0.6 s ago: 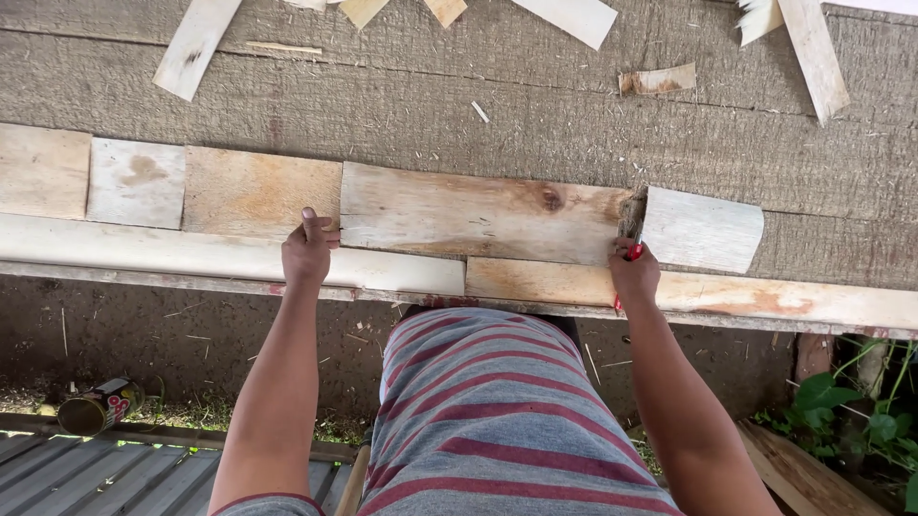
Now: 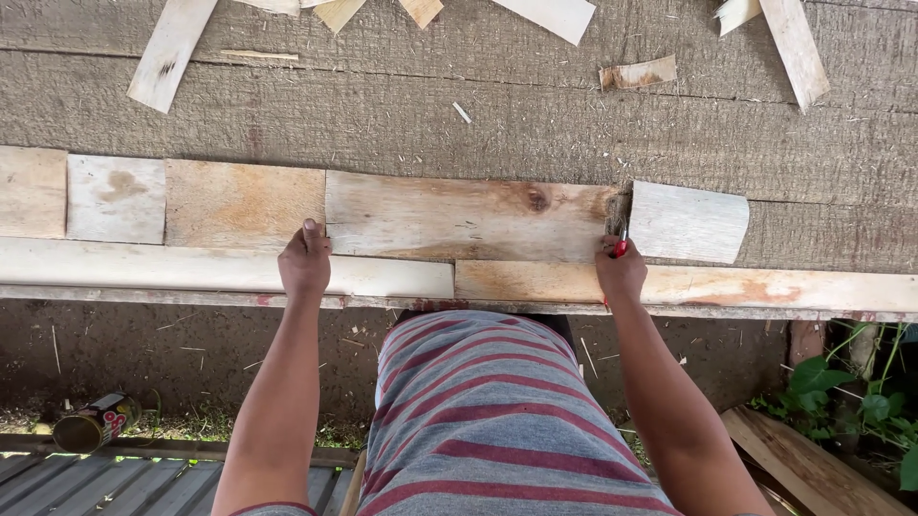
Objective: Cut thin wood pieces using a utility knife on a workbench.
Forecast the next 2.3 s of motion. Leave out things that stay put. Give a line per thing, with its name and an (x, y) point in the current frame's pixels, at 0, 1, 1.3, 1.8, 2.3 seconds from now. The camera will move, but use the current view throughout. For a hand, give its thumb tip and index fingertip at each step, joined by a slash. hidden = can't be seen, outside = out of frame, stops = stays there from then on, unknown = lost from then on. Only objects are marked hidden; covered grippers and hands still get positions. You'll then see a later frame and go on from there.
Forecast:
red utility knife: (620, 249) (623, 254) (611, 243) (639, 262) (605, 222)
left hand: (308, 221)/(326, 232) (507, 254)/(506, 199) (522, 252)/(545, 209) (566, 258)/(586, 212) (568, 258)/(590, 205)
right hand: (603, 252)/(601, 244) (598, 257)/(606, 253) (594, 255)/(607, 249) (620, 261)/(631, 255) (594, 227)/(602, 231)

